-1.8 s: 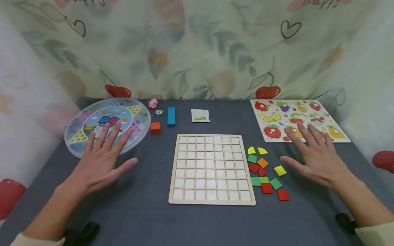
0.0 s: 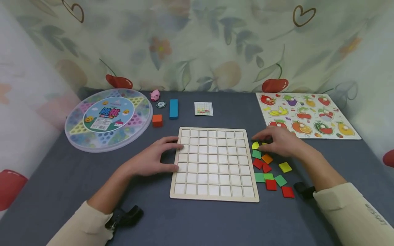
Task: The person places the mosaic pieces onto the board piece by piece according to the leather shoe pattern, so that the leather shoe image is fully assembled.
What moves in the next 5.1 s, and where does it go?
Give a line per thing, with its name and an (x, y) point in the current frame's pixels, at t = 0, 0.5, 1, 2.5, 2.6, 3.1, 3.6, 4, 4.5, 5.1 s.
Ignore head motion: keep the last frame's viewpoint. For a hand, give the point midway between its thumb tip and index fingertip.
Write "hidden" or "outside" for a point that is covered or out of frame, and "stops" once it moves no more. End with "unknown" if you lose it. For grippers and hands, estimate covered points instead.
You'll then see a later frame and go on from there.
yellow quarter-circle tile: (255, 146) (256, 144) (247, 137) (193, 160) stops
right hand: (253, 144) (254, 145) (244, 137) (193, 156) (194, 157) (194, 157) (195, 156) (202, 150) (227, 146) (256, 146)

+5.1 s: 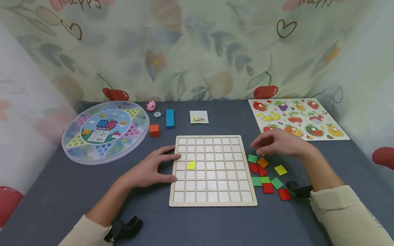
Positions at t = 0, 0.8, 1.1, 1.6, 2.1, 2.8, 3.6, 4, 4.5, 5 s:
yellow quarter-circle tile: hidden (264, 152) (263, 150) (242, 147) (219, 155) (210, 162) stops
right hand: (251, 149) (260, 151) (258, 149) (239, 145) (218, 151) (209, 159) (208, 163) (208, 163) (220, 159) (255, 159)

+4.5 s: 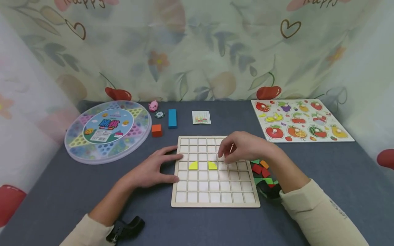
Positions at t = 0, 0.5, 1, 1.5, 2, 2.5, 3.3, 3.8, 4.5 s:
yellow square tile: (284, 171) (284, 171) (283, 172) (280, 167) (249, 156) (210, 167) (203, 175) stops
right hand: (223, 159) (258, 160) (277, 170) (274, 162) (245, 152) (209, 163) (202, 171) (213, 154) (254, 160)

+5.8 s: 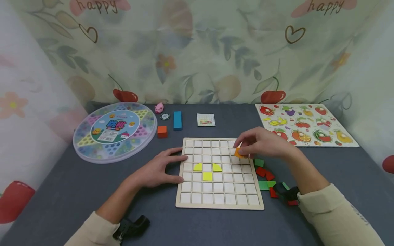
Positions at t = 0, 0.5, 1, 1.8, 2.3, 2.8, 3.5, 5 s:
orange square tile: (239, 153) (203, 170) (197, 176) stops
green square tile: (259, 163) (259, 163) (259, 163) (259, 163) (259, 163) (259, 162) (250, 152) (196, 187)
right hand: (235, 150) (202, 165) (195, 172) (213, 163) (245, 157) (255, 161) (247, 150) (196, 182)

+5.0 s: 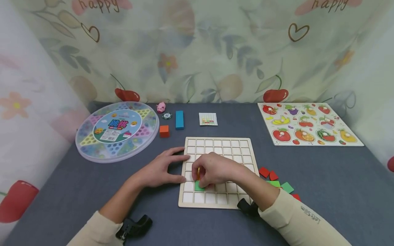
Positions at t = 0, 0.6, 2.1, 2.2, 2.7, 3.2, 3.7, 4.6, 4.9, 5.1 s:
red square tile: (279, 193) (279, 193) (279, 193) (279, 193) (278, 192) (273, 184) (247, 175) (210, 186) stops
right hand: (198, 182) (212, 175) (267, 184) (269, 185) (274, 191) (268, 181) (242, 171) (209, 180) stops

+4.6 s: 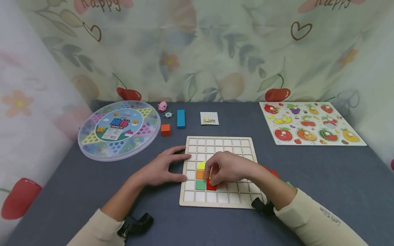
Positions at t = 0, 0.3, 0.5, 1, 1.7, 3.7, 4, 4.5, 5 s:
red square tile: (297, 199) (297, 199) (297, 199) (297, 199) (297, 199) (294, 200) (297, 199) (283, 181) (250, 173)
right hand: (210, 179) (209, 181) (208, 181) (209, 181) (240, 175) (288, 196) (290, 197) (277, 179) (244, 169)

